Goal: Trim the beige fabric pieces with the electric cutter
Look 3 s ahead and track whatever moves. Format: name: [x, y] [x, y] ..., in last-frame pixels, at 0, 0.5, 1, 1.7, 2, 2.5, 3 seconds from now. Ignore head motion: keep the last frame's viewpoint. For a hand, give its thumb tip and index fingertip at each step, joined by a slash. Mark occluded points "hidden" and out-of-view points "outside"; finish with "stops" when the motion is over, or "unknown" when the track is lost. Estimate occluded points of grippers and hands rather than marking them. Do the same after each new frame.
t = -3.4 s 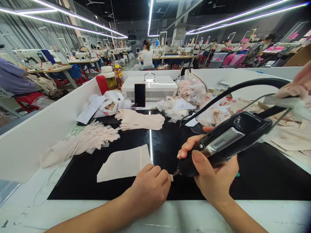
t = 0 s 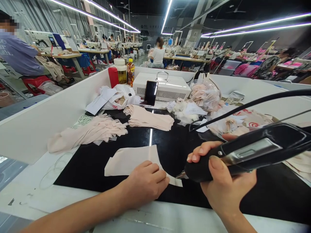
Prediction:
black electric cutter: [247, 153] [248, 158] [252, 160] [246, 148] [232, 126] [210, 125] [191, 120]
beige fabric piece: [133, 160] [133, 160] [134, 160] [136, 159] [141, 171] [144, 181] [139, 177]
left hand: [164, 177]/[165, 180] [162, 178]/[165, 179] [163, 177]/[165, 180] [163, 174]/[163, 172] [141, 164]/[146, 168] [155, 162]/[157, 150] [151, 172]/[159, 150]
right hand: [206, 151]/[222, 139] [205, 157]/[220, 142] [212, 159]/[227, 143] [205, 149]/[222, 137] [201, 128]/[215, 127] [188, 124]/[198, 124] [172, 122]/[180, 121]

